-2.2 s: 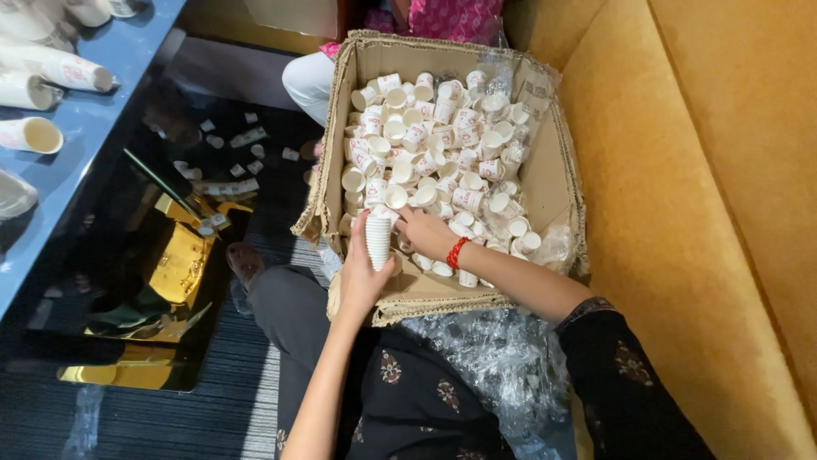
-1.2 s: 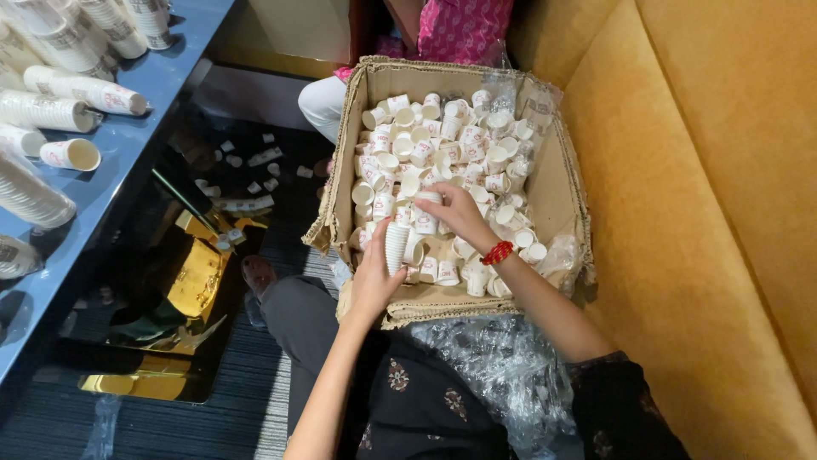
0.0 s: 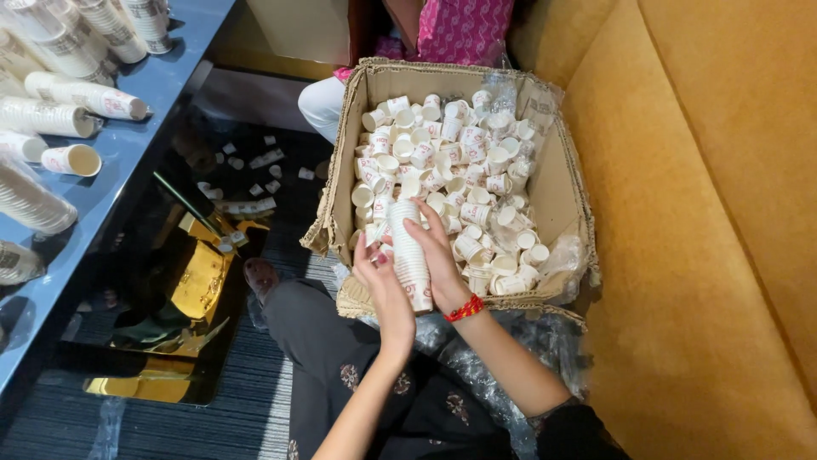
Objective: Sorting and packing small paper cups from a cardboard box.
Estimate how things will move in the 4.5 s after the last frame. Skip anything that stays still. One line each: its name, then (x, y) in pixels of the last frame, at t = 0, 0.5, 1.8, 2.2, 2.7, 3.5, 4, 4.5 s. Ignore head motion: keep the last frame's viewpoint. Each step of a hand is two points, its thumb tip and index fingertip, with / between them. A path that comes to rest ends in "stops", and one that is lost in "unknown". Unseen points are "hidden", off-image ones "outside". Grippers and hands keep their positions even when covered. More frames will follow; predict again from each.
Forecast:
tall stack of white paper cups: (410, 256) (415, 248) (384, 309) (394, 312) (403, 302) (370, 301) (273, 326) (314, 323)
white paper cup with red print: hidden hidden hidden (471, 192) (414, 232) hidden hidden hidden
left hand: (384, 261)/(365, 236) (459, 299)/(447, 274) (405, 321)/(366, 259) (414, 324)/(376, 263) (422, 329)/(387, 262) (265, 331)/(343, 259) (265, 338)/(250, 290) (324, 344)/(294, 312)
right hand: (408, 224)/(411, 199) (424, 211)/(428, 186) (455, 202)/(463, 187) (466, 206)/(468, 179) (430, 235)/(413, 199) (426, 301)/(411, 258) (320, 373)/(306, 330) (344, 351)/(339, 316)

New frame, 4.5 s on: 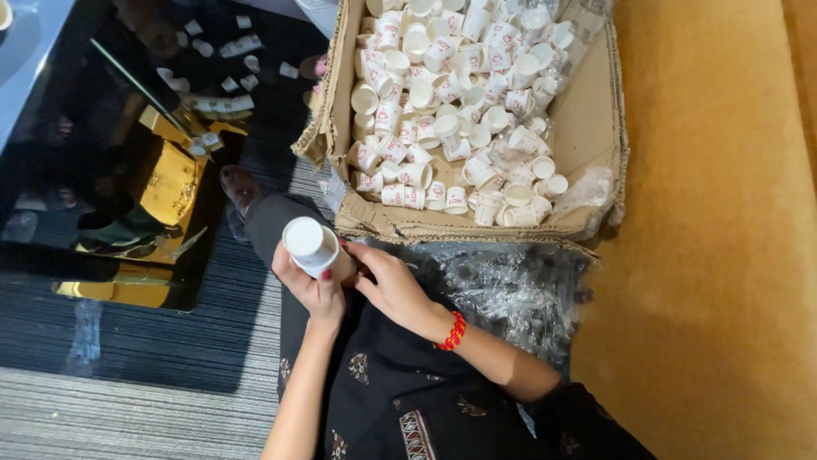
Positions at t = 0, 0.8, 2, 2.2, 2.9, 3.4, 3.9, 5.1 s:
tall stack of white paper cups: (317, 250) (349, 266) stops
clear plastic sleeve: hidden hidden (466, 325) (461, 333) (416, 322) (415, 317) (407, 278) (395, 272)
left hand: (329, 275)/(293, 237) (365, 280)/(326, 258) (364, 279)/(327, 254) stops
right hand: (348, 282)/(344, 244) (460, 267)/(455, 263) (439, 280)/(440, 256) (435, 278)/(437, 273) (401, 262)/(428, 257) (412, 265)/(397, 233) (430, 226)/(427, 220) (450, 254)/(456, 256)

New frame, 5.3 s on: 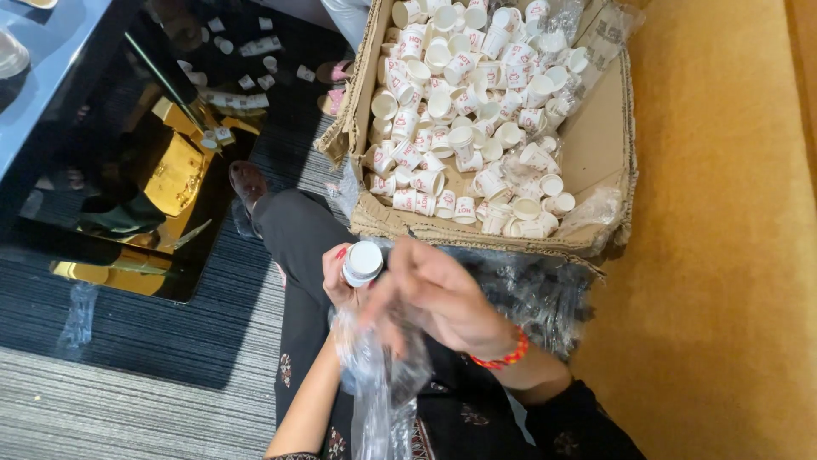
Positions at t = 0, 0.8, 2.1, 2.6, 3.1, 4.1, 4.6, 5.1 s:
tall stack of white paper cups: (363, 264) (353, 265) (348, 266) (352, 261) (357, 257) (445, 356) (386, 337) (398, 338)
clear plastic sleeve: (380, 377) (262, 303) (277, 267) (302, 244) (357, 253) (445, 356) (386, 337) (398, 338)
left hand: (361, 272)/(339, 248) (330, 264)/(345, 238) (315, 261)/(308, 239) (316, 259)/(313, 250) (331, 269)/(324, 268) (374, 256)/(369, 248) (380, 280)/(354, 221) (412, 305)/(394, 273)
right hand: (395, 273)/(401, 274) (372, 255)/(381, 246) (386, 233)/(375, 242) (375, 250)/(377, 255) (375, 268)/(374, 269) (416, 285)/(378, 273) (402, 279)/(398, 261) (411, 280)/(404, 281)

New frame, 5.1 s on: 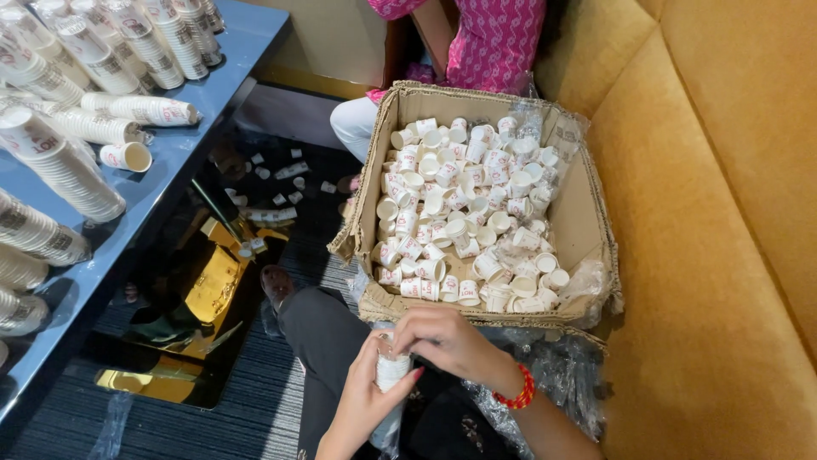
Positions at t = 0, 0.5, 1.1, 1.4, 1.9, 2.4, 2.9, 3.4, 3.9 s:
tall stack of white paper cups: (391, 383) (390, 364) (399, 356) (390, 351) (324, 377) (95, 277) outside (6, 235) (6, 235)
clear plastic sleeve: (391, 383) (390, 364) (399, 356) (390, 351) (324, 377) (95, 277) outside (6, 235) (6, 235)
left hand: (417, 373)/(399, 343) (416, 367)/(394, 356) (409, 373)/(402, 357) (385, 368)/(383, 356) (299, 396)/(297, 347) (163, 278)/(108, 278) (87, 257)/(26, 277) (97, 246)/(73, 241) (184, 169)/(113, 149)
right hand: (412, 346)/(405, 347) (389, 391)/(392, 371) (407, 368)/(411, 366) (395, 388)/(397, 334) (370, 402)/(351, 357) (357, 392)/(347, 340) (354, 389)/(343, 350) (356, 383)/(347, 359) (358, 376)/(347, 366)

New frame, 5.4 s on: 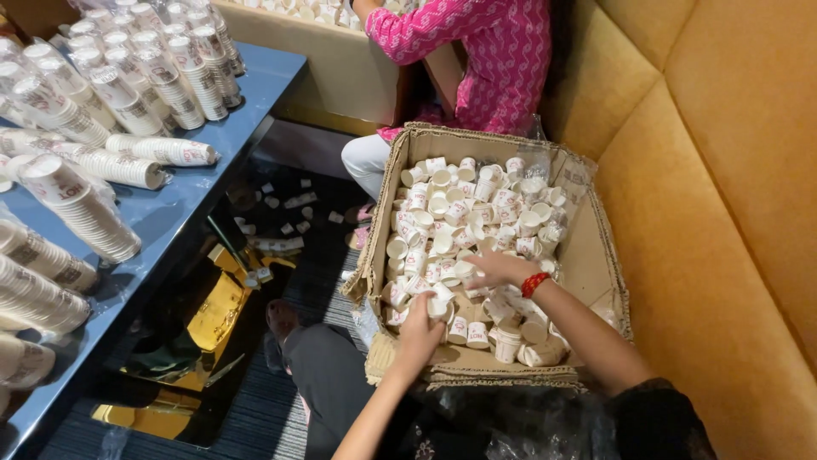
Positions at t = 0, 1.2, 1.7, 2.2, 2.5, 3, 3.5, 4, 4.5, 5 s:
short stack of white paper cups: (438, 307) (431, 309) (428, 315) (426, 308) (422, 310) (425, 303) (419, 314) (428, 317) stops
white paper cup with red print: hidden hidden hidden hidden hidden hidden hidden hidden (464, 274) (437, 305)
left hand: (440, 318)/(432, 289) (432, 328)/(413, 288) (437, 320)/(417, 287) (434, 314)/(413, 291) (430, 324)/(416, 296) (434, 327)/(410, 282) (428, 324)/(410, 294) (433, 333)/(410, 280) (435, 334)/(431, 288) (440, 336)/(434, 289)
right hand: (464, 286)/(459, 256) (434, 289)/(430, 303) (431, 305)/(428, 311) (446, 333)/(447, 321) (444, 311)/(441, 303) (435, 291)/(427, 284) (435, 328)/(431, 316) (442, 298)/(445, 299) (470, 285)/(454, 275) (451, 292)/(443, 288)

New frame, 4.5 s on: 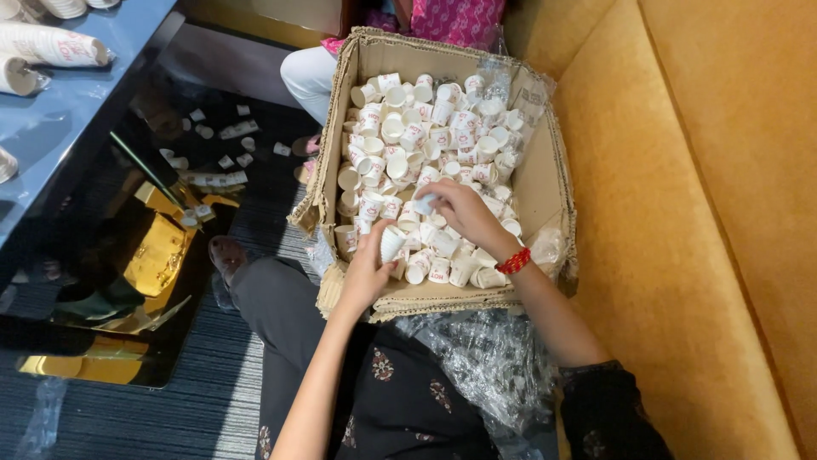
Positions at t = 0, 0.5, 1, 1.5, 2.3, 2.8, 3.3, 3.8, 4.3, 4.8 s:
short stack of white paper cups: (391, 243) (391, 245) (388, 248) (372, 240) (381, 243) (383, 248) (385, 250) (393, 255) (394, 245) (398, 246)
white paper cup with red print: (425, 202) (396, 235) hidden hidden hidden hidden hidden hidden hidden hidden
few nested white paper cups: hidden hidden hidden hidden hidden hidden (442, 240) (425, 215) (400, 229) (406, 231)
white paper cup with red print: hidden hidden hidden hidden hidden hidden hidden hidden (432, 222) (437, 201)
left hand: (395, 265)/(391, 217) (400, 266)/(393, 219) (395, 267)/(386, 223) (384, 258)/(363, 216) (386, 264)/(372, 218) (389, 267)/(375, 221) (393, 268)/(379, 223) (398, 277)/(386, 221) (402, 277)/(387, 217) (403, 278)/(389, 225)
right hand: (431, 213)/(415, 203) (411, 221)/(402, 218) (408, 250)/(416, 254) (395, 267)/(388, 258) (455, 228)/(450, 214) (432, 245)/(429, 233) (439, 257)/(447, 250) (428, 226)/(433, 216) (438, 243)/(441, 233) (445, 207)/(443, 185)

